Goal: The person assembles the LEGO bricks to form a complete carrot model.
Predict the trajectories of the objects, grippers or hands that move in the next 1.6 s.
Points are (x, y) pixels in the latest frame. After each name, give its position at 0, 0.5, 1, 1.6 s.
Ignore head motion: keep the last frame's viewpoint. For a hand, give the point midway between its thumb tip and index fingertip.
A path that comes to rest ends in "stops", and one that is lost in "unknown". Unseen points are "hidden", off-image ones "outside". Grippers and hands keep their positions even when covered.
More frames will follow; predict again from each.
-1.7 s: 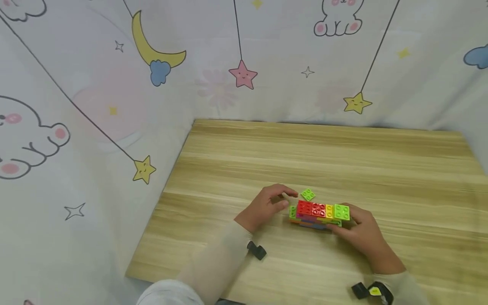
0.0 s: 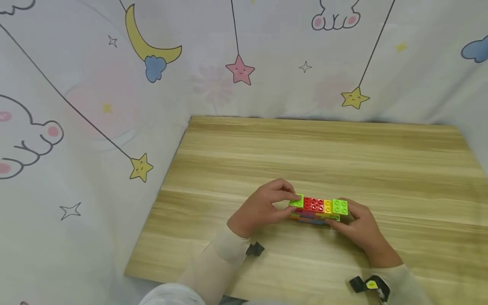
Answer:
small lime green square brick: (297, 202) (297, 202) (296, 201) (295, 185)

